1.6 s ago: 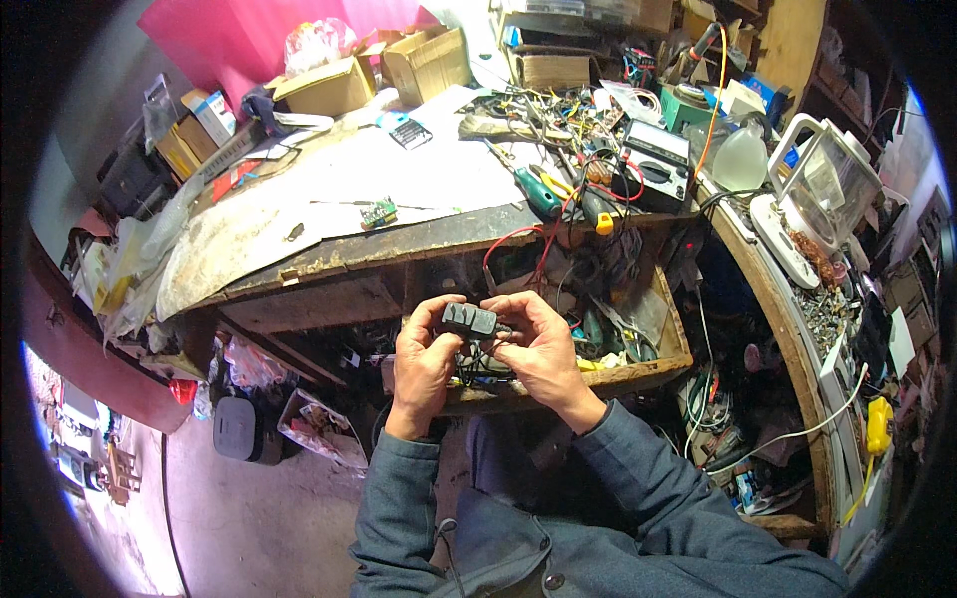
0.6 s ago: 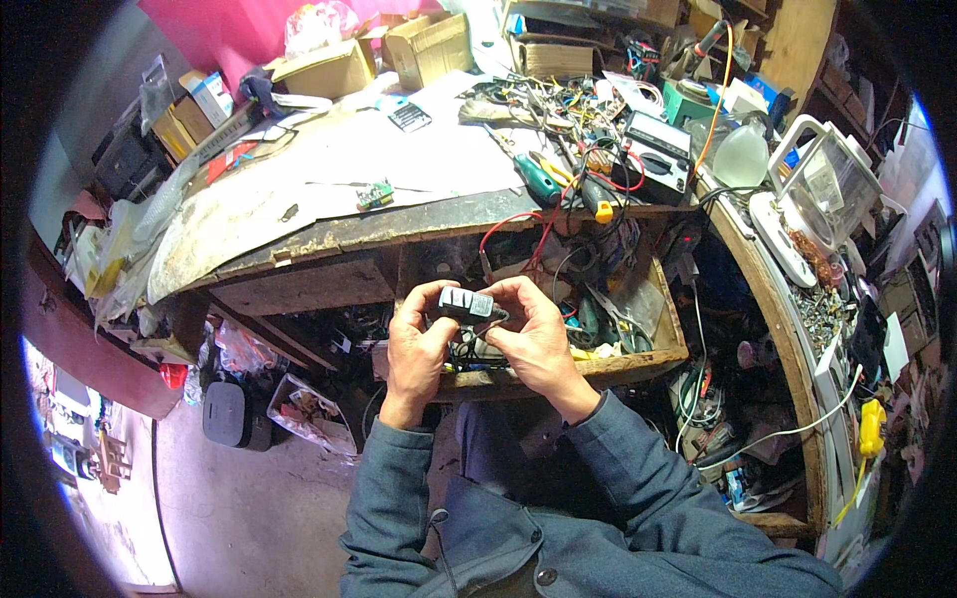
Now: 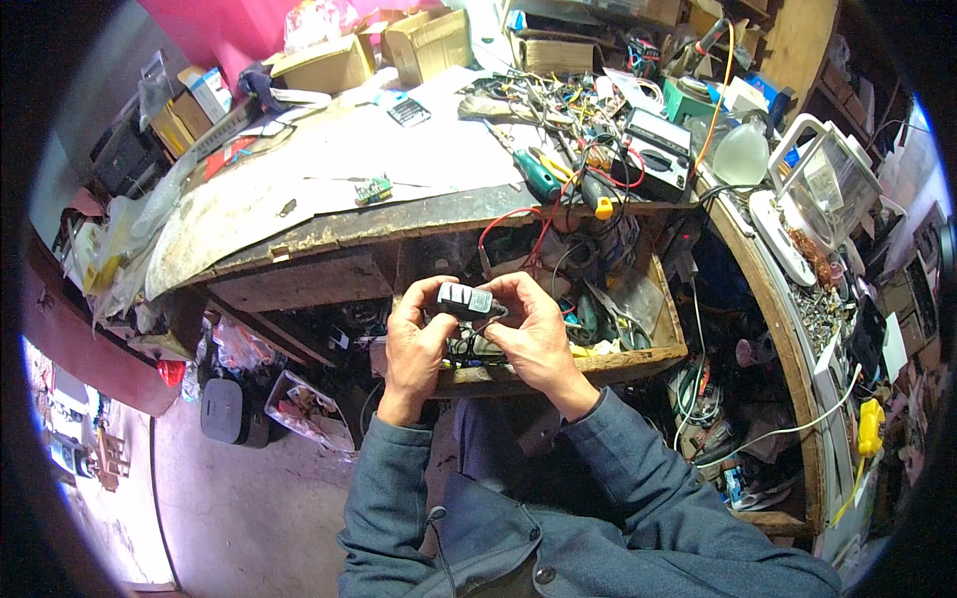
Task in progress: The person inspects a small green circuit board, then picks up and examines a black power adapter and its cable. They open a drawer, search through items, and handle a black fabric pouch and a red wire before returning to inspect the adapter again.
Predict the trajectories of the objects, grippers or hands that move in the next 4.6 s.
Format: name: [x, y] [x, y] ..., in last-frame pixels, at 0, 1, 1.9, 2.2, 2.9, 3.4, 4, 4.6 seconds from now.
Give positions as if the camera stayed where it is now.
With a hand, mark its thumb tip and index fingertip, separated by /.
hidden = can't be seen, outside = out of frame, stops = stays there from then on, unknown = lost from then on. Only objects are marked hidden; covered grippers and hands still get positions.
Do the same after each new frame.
black power adapter with cable: [465, 300] [465, 300] [461, 288] [476, 291] [460, 287] [462, 307] [473, 318] [478, 346]
left hand: [451, 320]/[456, 285] [447, 315]/[451, 278] [465, 311]/[441, 284] [472, 319]/[457, 292] [445, 295]/[437, 269] [461, 306]/[434, 285] [464, 342]/[445, 302] [469, 358]/[459, 322]
right hand: [488, 327]/[484, 293] [483, 329]/[483, 295] [486, 300]/[482, 277] [493, 287]/[483, 269] [504, 316]/[499, 298] [503, 353]/[516, 339] [495, 322]/[483, 318] [512, 343]/[534, 326]

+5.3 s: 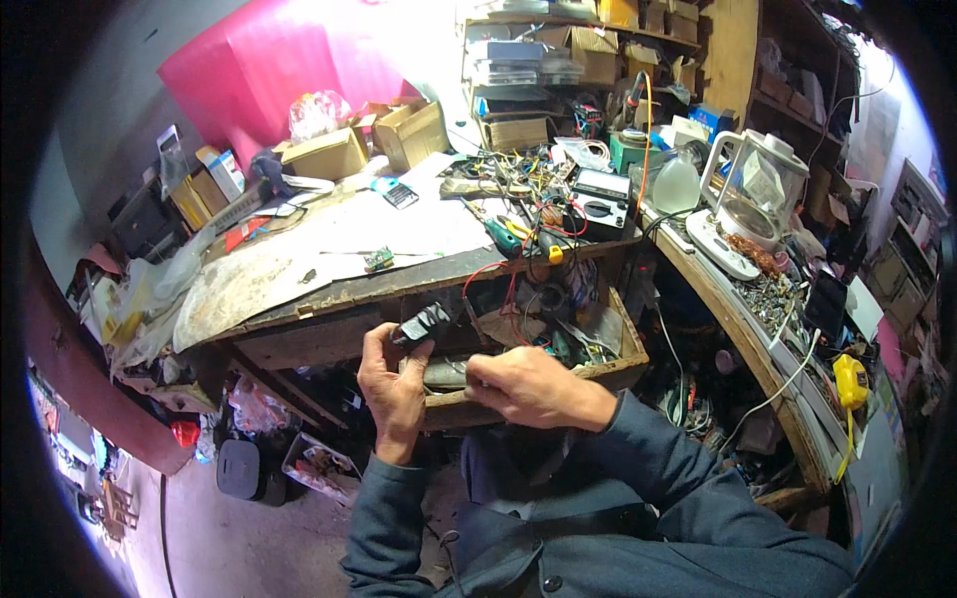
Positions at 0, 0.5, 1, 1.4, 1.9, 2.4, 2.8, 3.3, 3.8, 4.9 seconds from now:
black power adapter with cable: [423, 326] [460, 361] [476, 379] [431, 335] [484, 412] [415, 331] [372, 326] [437, 377] [498, 426] [487, 418]
left hand: [427, 346]/[406, 330] [449, 378]/[435, 347] [450, 405]/[450, 373] [433, 359]/[412, 333] [462, 423]/[463, 390] [395, 354]/[398, 330] [355, 348]/[352, 331] [420, 390]/[417, 363] [471, 436]/[473, 398] [460, 419]/[471, 393]
right hand: [467, 387]/[479, 377] [473, 353]/[473, 360] [492, 349]/[501, 346] [466, 407]/[470, 401] [496, 363]/[501, 364] [479, 366]/[463, 376] [482, 394]/[473, 386] [529, 326]/[523, 322] [508, 271]/[498, 285] [490, 374]/[489, 382]

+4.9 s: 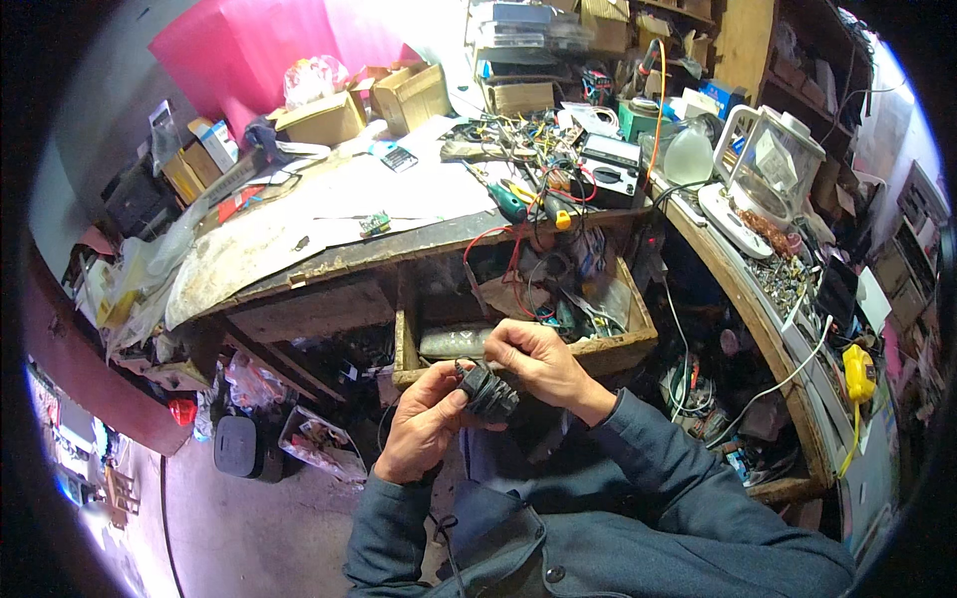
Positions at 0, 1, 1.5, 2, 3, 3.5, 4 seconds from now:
black power adapter with cable: [487, 393] [483, 380] [461, 372] [476, 394] [472, 389] [471, 401] [473, 401]
left hand: [459, 395]/[471, 366] [451, 379]/[451, 364] [456, 378]/[460, 352] [469, 401]/[474, 371] [460, 378]/[458, 366] [457, 377]/[467, 374] [459, 375]/[464, 373]
right hand: [491, 346]/[490, 355] [495, 361]/[481, 363] [482, 375]/[475, 355] [495, 366]/[492, 349] [505, 355]/[496, 338] [496, 377]/[477, 359] [499, 375]/[473, 336]

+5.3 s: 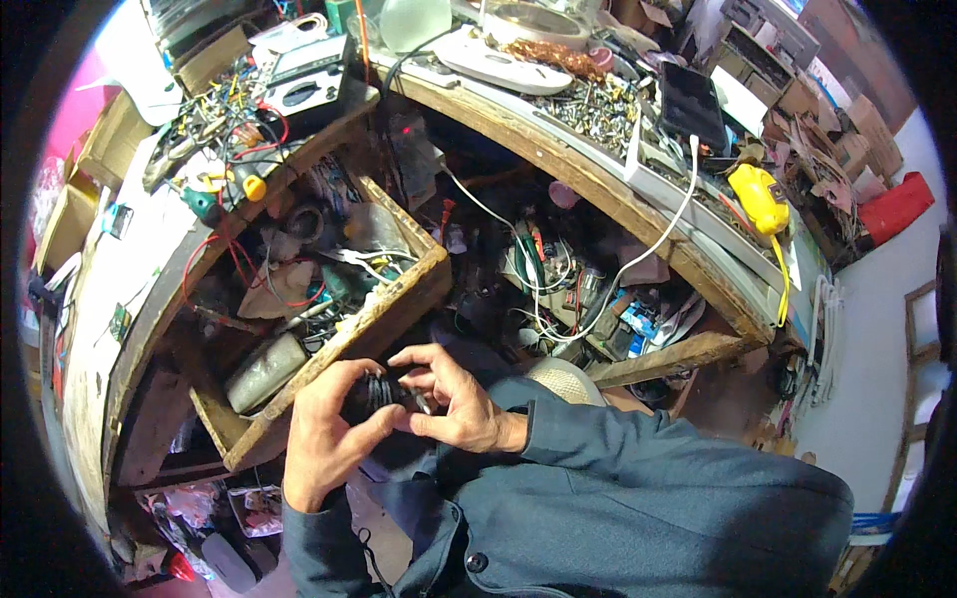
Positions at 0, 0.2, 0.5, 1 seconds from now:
black power adapter with cable: [383, 395] [399, 384] [435, 379] [436, 387]
wooden drawer of tools: [317, 311] [317, 311] [317, 301] [294, 275]
left hand: [398, 416]/[375, 371] [419, 407]/[390, 351] [370, 329]/[343, 324] [336, 265]/[306, 282]
right hand: [402, 421]/[393, 367] [410, 420]/[398, 351] [434, 405]/[430, 361] [438, 405]/[433, 373]

